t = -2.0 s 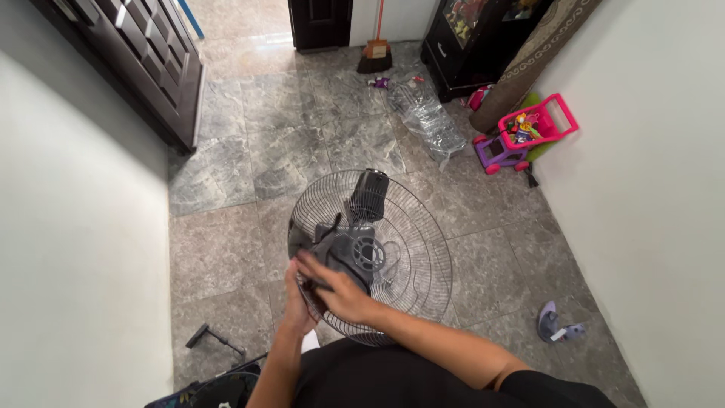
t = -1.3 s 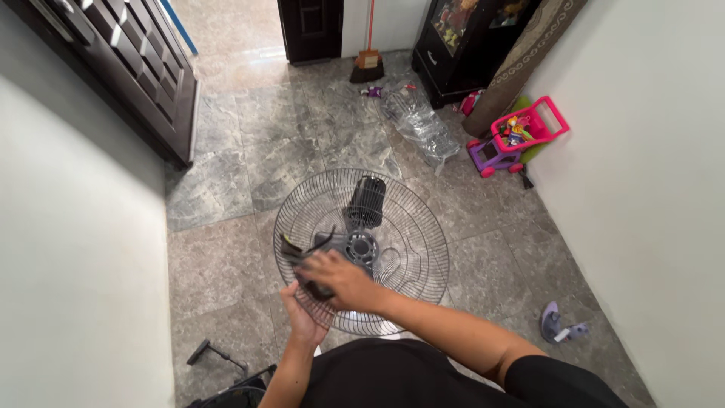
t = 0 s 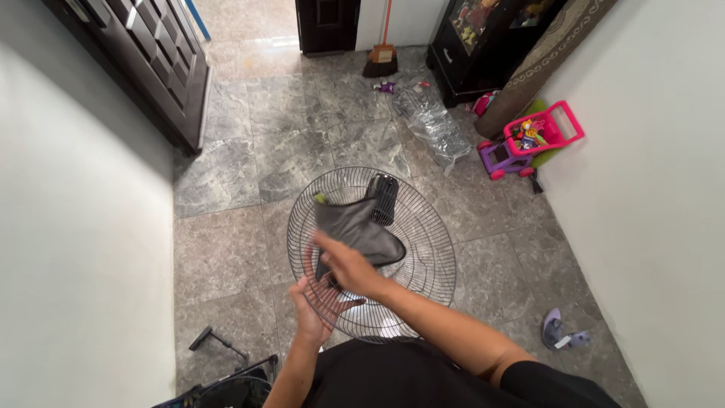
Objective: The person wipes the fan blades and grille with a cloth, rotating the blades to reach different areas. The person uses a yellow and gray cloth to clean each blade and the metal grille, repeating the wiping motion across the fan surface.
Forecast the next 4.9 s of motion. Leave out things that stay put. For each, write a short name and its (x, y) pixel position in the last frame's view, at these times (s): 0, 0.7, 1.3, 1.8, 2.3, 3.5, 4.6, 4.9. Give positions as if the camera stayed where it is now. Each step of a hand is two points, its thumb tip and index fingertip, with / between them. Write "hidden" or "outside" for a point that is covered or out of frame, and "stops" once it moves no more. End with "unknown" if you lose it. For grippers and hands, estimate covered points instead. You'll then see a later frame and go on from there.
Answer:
round wire fan grille: (372, 253) (369, 251) (374, 248) (376, 241) (387, 242) (386, 241) (353, 234) (348, 213)
gray and yellow cloth: (355, 235) (325, 231) (332, 215) (362, 216) (380, 218) (422, 166) (377, 260) (360, 283)
left hand: (300, 276)/(320, 252) (299, 268)/(319, 248) (299, 277)/(313, 245) (306, 278)/(311, 236) (317, 279)/(322, 231) (310, 292)/(317, 231) (287, 291)/(285, 243) (271, 276)/(280, 227)
right hand: (331, 253)/(321, 228) (319, 247)/(314, 230) (326, 233)/(312, 224) (350, 248)/(339, 233) (375, 234)/(362, 223) (421, 152)/(432, 136) (375, 277)/(374, 253) (361, 344)/(362, 307)

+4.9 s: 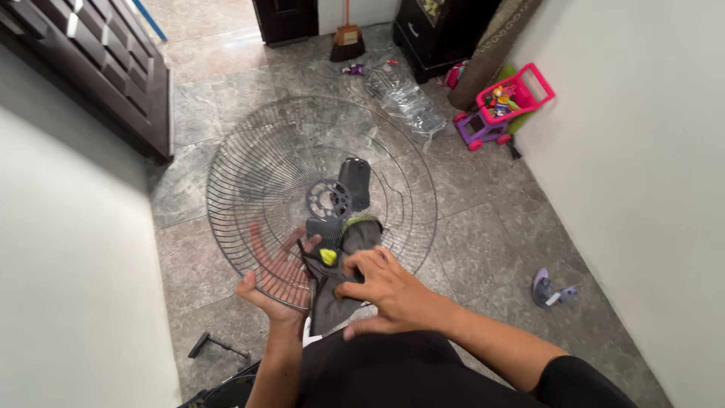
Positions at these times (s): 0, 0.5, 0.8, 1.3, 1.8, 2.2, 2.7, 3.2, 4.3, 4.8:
round wire fan grille: (324, 202) (320, 183) (325, 194) (325, 234) (319, 250) (324, 243) (334, 243) stops
gray and yellow cloth: (340, 270) (423, 227) (437, 223) (409, 227) (417, 208) (376, 189) (374, 171) (377, 180) (356, 176) (361, 225)
left hand: (250, 272)/(257, 222) (212, 245)/(231, 227) (188, 266)/(229, 247) (220, 266)/(256, 247) (225, 279)/(255, 258) (245, 273)/(278, 260) (251, 272)/(285, 264) (251, 271)/(290, 266) (253, 264)/(285, 264) (249, 268)/(264, 257)
right hand: (346, 330)/(344, 293) (458, 223)/(448, 199) (470, 184)/(449, 182) (421, 206)/(419, 202) (418, 205)/(415, 203) (371, 201)/(368, 187) (366, 177)/(365, 167) (352, 171)/(352, 158) (331, 169)/(329, 158) (334, 257)/(323, 240)

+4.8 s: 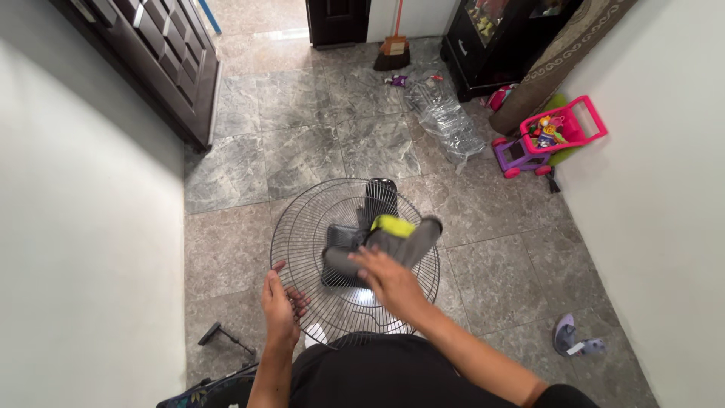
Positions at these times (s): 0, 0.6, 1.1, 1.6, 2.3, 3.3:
gray and yellow cloth: (387, 246) (337, 246) (382, 264) (326, 259) (336, 245) (366, 233)
left hand: (270, 272)/(286, 262) (248, 281)/(288, 266) (274, 271)/(302, 265) (288, 271)/(304, 268) (268, 252)/(301, 249) (265, 240)/(303, 244)
right hand: (357, 276)/(347, 256) (277, 270)/(272, 258) (377, 285)/(364, 254) (298, 289)/(284, 273) (341, 271)/(324, 253) (351, 264)/(348, 249)

